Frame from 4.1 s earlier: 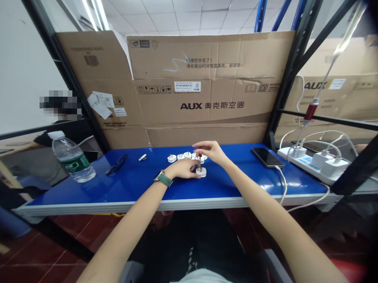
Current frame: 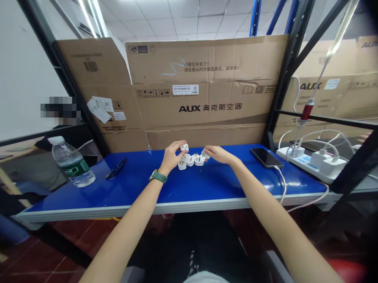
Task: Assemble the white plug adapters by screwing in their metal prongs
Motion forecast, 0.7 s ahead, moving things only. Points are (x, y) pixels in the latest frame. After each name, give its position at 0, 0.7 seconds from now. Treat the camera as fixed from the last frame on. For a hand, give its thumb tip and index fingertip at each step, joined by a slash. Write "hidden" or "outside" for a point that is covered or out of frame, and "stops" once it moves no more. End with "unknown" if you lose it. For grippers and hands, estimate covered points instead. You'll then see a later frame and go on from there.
white adapter cover: (206, 154) (203, 146)
white plug adapter: (184, 148) (196, 153)
left hand: (187, 150)/(187, 143) (195, 155)/(198, 144)
right hand: (204, 151)/(203, 156) (201, 151)/(198, 144)

